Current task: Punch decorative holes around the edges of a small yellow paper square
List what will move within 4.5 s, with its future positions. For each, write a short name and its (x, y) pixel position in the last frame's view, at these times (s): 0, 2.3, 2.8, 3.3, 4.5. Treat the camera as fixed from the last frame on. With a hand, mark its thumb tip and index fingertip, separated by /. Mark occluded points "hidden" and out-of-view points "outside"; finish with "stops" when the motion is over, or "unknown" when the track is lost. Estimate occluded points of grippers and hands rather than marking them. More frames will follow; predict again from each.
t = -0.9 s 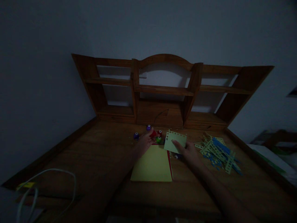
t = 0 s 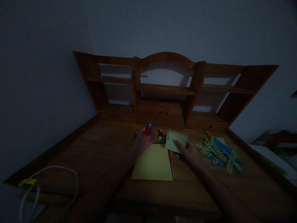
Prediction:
small yellow paper square: (176, 141) (190, 133) (191, 133) (192, 134) (181, 137)
red craft punch: (148, 131) (140, 128) (137, 141) hidden (137, 142)
large yellow paper sheet: (153, 163) (153, 163) (153, 163) (158, 166) (155, 162)
left hand: (146, 128)/(151, 132) (143, 124)/(144, 125) (139, 145)/(140, 141) (164, 139)/(163, 134) (157, 131)/(160, 133)
right hand: (177, 141)/(175, 145) (190, 134)/(188, 135) (191, 133)/(189, 134) (191, 134)/(190, 134) (182, 137)/(180, 137)

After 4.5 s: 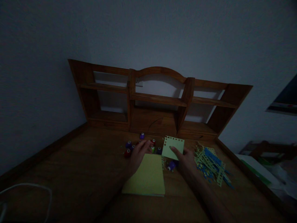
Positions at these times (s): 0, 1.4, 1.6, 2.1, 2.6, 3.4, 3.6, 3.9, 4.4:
small yellow paper square: (173, 148) (152, 143) (150, 142) (150, 140) (151, 138) (154, 142) (152, 139) (152, 138) (157, 145)
purple craft punch: (176, 161) (176, 161) (176, 161) (176, 160) (174, 156) (171, 148) (171, 151) (165, 154) (163, 156)
left hand: (149, 141)/(153, 144) (153, 148)/(152, 144) (151, 147)/(150, 144) (148, 144)/(149, 145) (151, 146)/(152, 144) (155, 150)/(154, 152) (152, 147)/(153, 147) (155, 148)/(155, 147) (157, 153)/(155, 155)
right hand: (174, 148)/(172, 147) (180, 147)/(180, 153) (178, 149)/(180, 156) (171, 159)/(173, 158) unknown

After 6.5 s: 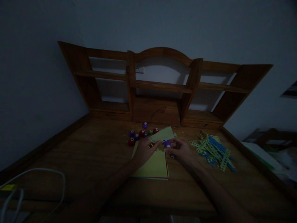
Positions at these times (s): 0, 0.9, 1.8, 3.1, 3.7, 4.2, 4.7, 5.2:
small yellow paper square: (162, 136) (163, 138) (163, 139) (157, 131) (157, 131) (145, 125) stops
purple craft punch: hidden (168, 146) (168, 147) (169, 145) (182, 136) (174, 145) stops
left hand: (161, 142)/(158, 149) (162, 145)/(161, 148) (161, 145)/(160, 150) (157, 138)/(156, 145) (157, 138)/(156, 145) (149, 131)/(150, 138) (146, 129)/(148, 137) (147, 130)/(148, 138)

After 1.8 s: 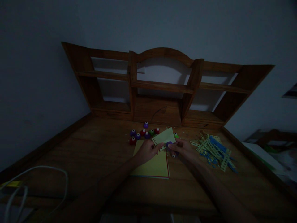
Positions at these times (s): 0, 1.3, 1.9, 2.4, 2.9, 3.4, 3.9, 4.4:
small yellow paper square: (164, 138) (158, 131) (158, 131) (146, 125) (144, 124) (146, 125) (143, 122) (136, 120)
purple craft punch: (169, 146) (170, 144) (183, 135) (175, 145) stops
left hand: (162, 144)/(161, 149) (158, 138)/(157, 145) (158, 138)/(157, 144) (150, 130)/(151, 137) (147, 129)/(149, 137) (148, 129)/(150, 138) (145, 127)/(149, 133) (140, 126)/(143, 132)
right hand: (170, 146)/(168, 145) (169, 146)/(167, 142) (180, 136)/(180, 134) (180, 136)/(178, 137) (182, 135)/(180, 137) (183, 135)/(181, 136) (180, 136)/(178, 138) (178, 137)/(177, 139)

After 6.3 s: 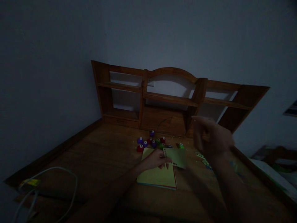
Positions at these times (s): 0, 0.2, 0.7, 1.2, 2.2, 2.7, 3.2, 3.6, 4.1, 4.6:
small yellow paper square: (175, 157) (180, 162) (181, 162) (180, 157) (166, 143) (160, 136) (161, 135) (162, 136) (163, 136) (165, 138)
red craft punch: (163, 140) (163, 140) (163, 139) (170, 135) (184, 141) (181, 143) (181, 144) (180, 144) (177, 146) (176, 148)
left hand: (172, 160)/(171, 163) (175, 166)/(173, 169) (176, 165)/(174, 170) (176, 162)/(175, 165) unknown

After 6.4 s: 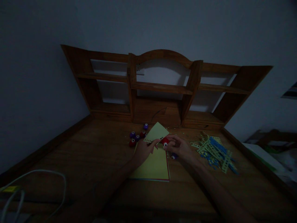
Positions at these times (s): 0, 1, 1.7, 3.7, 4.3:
left hand: (158, 140)/(155, 148) (159, 142)/(157, 149) (161, 144)/(159, 147) (162, 144)/(163, 143) (162, 145)/(163, 145)
right hand: (165, 148)/(166, 139) (168, 144)/(168, 138) (167, 145)/(167, 140) (166, 144)/(165, 142) (167, 141)/(167, 142)

